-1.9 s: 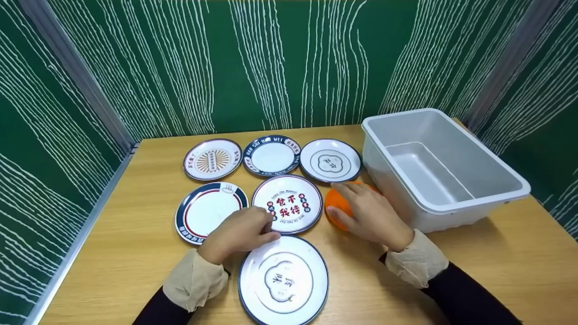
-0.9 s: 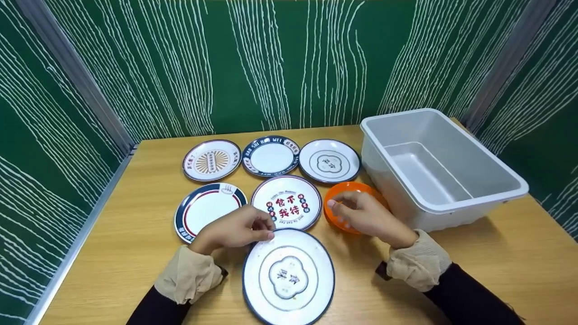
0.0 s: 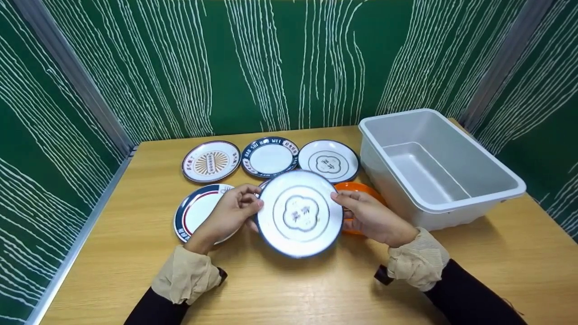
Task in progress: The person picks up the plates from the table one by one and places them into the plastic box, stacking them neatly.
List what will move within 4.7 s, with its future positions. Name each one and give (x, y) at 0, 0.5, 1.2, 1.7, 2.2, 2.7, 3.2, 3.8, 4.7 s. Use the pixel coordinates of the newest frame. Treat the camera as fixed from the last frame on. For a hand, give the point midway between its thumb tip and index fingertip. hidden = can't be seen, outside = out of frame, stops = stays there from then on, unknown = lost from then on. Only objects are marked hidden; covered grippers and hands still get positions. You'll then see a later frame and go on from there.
white plate with flower outline: (300, 214) (304, 193) (340, 164) (399, 131) (432, 129) (449, 135) (446, 139) (434, 147) (420, 164)
left hand: (275, 196) (275, 185) (267, 181) (247, 180) (228, 182) (218, 191) (209, 194) stops
right hand: (339, 195) (342, 189) (388, 158) (450, 131) (481, 130) (497, 132) (490, 136) (470, 141) (447, 159)

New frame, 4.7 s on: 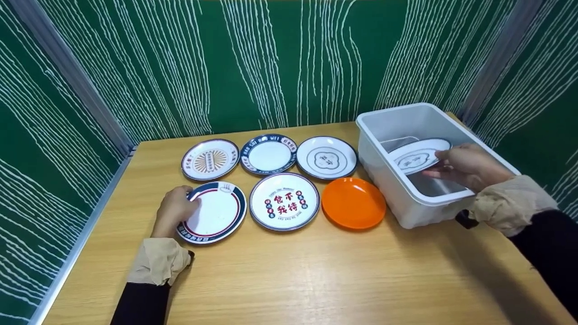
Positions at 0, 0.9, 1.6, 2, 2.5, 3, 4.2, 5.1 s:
white plate with flower outline: (417, 158) (415, 162) (411, 166) (410, 168) (411, 167) (414, 171) stops
navy-rimmed plate with red ring: (210, 212) (210, 212) (211, 213) (211, 213) (211, 212) (206, 200) (264, 166) (290, 163)
left hand: (206, 193) (205, 193) (199, 199) (199, 202) (194, 196) (188, 185) (237, 170) (256, 175)
right hand: (444, 152) (439, 162) (436, 155) (436, 157) (443, 149) (427, 120) (328, 154) (338, 157)

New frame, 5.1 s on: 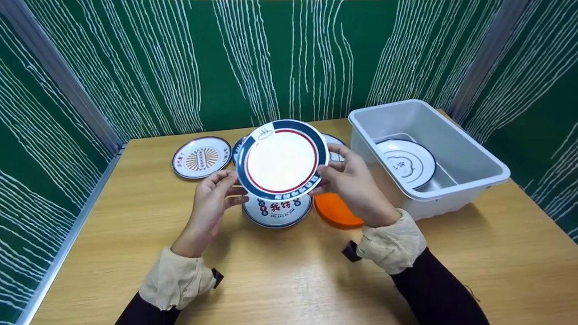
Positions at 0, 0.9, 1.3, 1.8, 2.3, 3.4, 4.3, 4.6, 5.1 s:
navy-rimmed plate with red ring: (282, 160) (327, 146) (357, 134) (390, 125) (421, 128) (412, 153) (407, 157) (406, 160) (402, 162)
left hand: (248, 172) (254, 194) (257, 200) stops
right hand: (330, 153) (377, 140) (406, 131) (442, 123) (471, 126) (440, 144) (433, 148) (433, 149) (430, 153)

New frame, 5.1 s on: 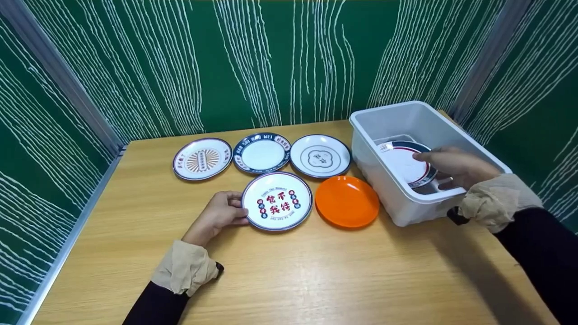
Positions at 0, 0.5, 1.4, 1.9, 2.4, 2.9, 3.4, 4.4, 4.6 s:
white plate with red Chinese characters: (277, 201) (277, 201) (277, 200) (275, 195) (281, 186) (284, 178) (286, 175) (330, 144) (354, 133)
left hand: (258, 203) (258, 203) (259, 196) (258, 190) (257, 184) (257, 183) (262, 183) (252, 179) (244, 178)

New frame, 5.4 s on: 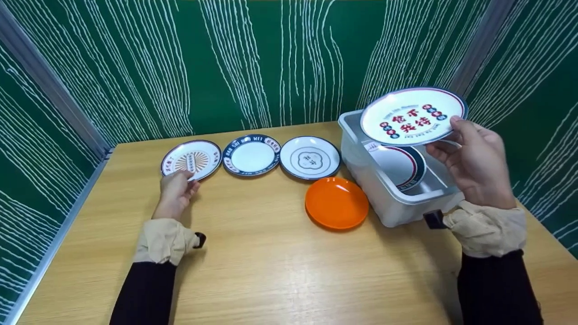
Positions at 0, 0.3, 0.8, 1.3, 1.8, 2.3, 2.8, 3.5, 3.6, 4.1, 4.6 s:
white plate with red Chinese characters: (414, 116) (411, 124) (412, 132) (408, 148) (410, 155) (400, 160) (397, 161) (393, 164) stops
white plate with orange sunburst: (191, 162) (190, 161) (190, 162) (190, 163) (190, 163) (188, 165) (186, 164) (186, 163) (186, 163) (186, 158) (208, 150)
left hand: (204, 171) (195, 173) (189, 181) (186, 181) (185, 183) (181, 180) (177, 177) (177, 173) (178, 172) (175, 168) (193, 161)
right hand: (459, 115) (453, 121) (452, 127) (443, 139) (441, 146) (436, 146) unknown

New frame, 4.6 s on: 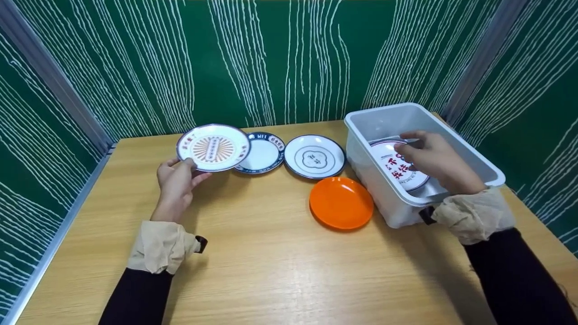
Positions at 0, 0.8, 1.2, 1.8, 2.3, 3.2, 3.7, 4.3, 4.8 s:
white plate with orange sunburst: (213, 148) (267, 152) (291, 162) (300, 164) (317, 156) (417, 125) (432, 129) (425, 150) (416, 163)
left hand: (197, 158) (243, 159) (262, 166) (270, 170) (273, 167) (251, 165) (243, 162) stops
right hand: (407, 139) (364, 143) (349, 150) (344, 158) (363, 147) (469, 113) (482, 117) (464, 131) (455, 140)

